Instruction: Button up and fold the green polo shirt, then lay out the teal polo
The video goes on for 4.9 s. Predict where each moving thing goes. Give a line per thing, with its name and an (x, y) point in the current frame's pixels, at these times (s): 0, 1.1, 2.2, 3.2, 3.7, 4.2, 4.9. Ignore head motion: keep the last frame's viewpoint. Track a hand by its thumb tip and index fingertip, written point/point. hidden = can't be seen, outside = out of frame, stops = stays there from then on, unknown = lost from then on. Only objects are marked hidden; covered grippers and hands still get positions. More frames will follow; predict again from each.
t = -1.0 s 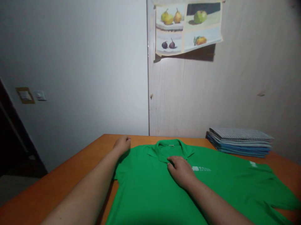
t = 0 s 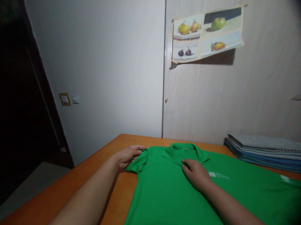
left hand: (142, 154)/(144, 150) (126, 147)/(126, 152) (140, 139)/(143, 148) (138, 149)/(135, 152) (129, 143)/(131, 144) (122, 145)/(120, 147) (127, 146)/(128, 148)

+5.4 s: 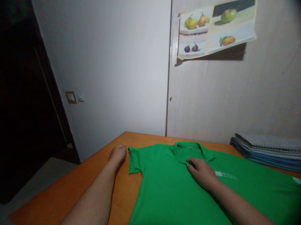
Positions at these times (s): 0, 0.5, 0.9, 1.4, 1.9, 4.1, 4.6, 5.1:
green polo shirt: (190, 189) (190, 189) (190, 189) (190, 189) (191, 189) (185, 196) (186, 189) (184, 190)
right hand: (188, 165)/(186, 162) (189, 165)/(186, 162) (189, 166)/(187, 162) (189, 166)/(187, 162) (189, 166)/(187, 162) (183, 149)/(184, 152) (176, 141)/(176, 142) unknown

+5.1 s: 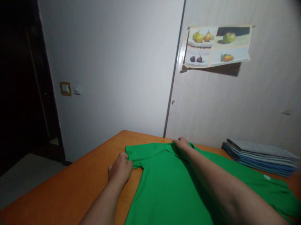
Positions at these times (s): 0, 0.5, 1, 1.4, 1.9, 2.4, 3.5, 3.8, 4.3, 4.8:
green polo shirt: (184, 187) (184, 189) (183, 185) (178, 180) (177, 180) (177, 180) (177, 182) (179, 182) (179, 181) (177, 175)
left hand: (127, 161)/(127, 159) (128, 160)/(129, 162) (129, 159)/(129, 163) (132, 164)/(130, 167) (131, 165)/(130, 166) (132, 165)/(131, 166) (131, 160)/(128, 164) (128, 155)/(127, 163) (118, 154)/(119, 155) (135, 146)/(134, 146)

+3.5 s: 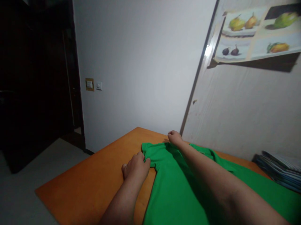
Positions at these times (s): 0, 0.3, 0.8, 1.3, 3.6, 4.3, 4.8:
green polo shirt: (197, 191) (199, 191) (198, 190) (195, 182) stops
left hand: (147, 158)/(144, 162) (144, 152)/(143, 161) (134, 149)/(135, 151) (150, 144)/(149, 144) (151, 143)/(149, 143) (158, 143)/(157, 140) (146, 142)/(144, 143)
right hand: (169, 136)/(168, 136) (179, 146)/(178, 149) (174, 151)/(174, 148) (173, 150)/(174, 147) (176, 150)/(177, 147) (172, 149)/(171, 144) (170, 150)/(171, 145)

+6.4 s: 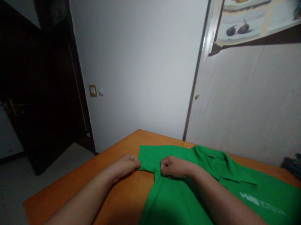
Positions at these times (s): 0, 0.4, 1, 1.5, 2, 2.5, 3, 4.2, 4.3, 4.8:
green polo shirt: (205, 193) (206, 193) (205, 192) (204, 190) (203, 191) (210, 203) (214, 218) outside outside outside
left hand: (141, 166)/(136, 168) (143, 162)/(141, 162) (147, 164)/(142, 152) (138, 170)/(142, 159) (144, 165)/(144, 166) (158, 175)/(154, 174) (155, 172)/(153, 171) (184, 215)/(173, 181) (183, 214)/(173, 181) unknown
right hand: (165, 175)/(165, 175) (165, 175)/(165, 175) (164, 174)/(165, 175) (158, 178)/(164, 174) (158, 179)/(163, 173) (161, 170)/(162, 171) (172, 169)/(174, 170) outside outside unknown

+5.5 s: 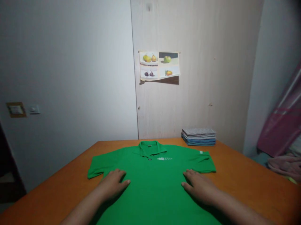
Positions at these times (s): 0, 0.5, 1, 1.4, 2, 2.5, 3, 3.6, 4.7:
green polo shirt: (153, 184) (151, 175) (151, 173) (151, 172) (152, 173) (152, 173) (152, 172) (152, 173) (150, 170)
left hand: (130, 181)/(127, 175) (143, 157)/(148, 153) unknown
right hand: (182, 183)/(183, 175) (163, 160)/(161, 160) (156, 152)/(154, 152) (156, 152)/(153, 148) (156, 151)/(156, 152) (157, 152)/(155, 150) (157, 151)/(155, 149) (157, 152)/(156, 152) (152, 156)/(151, 154)

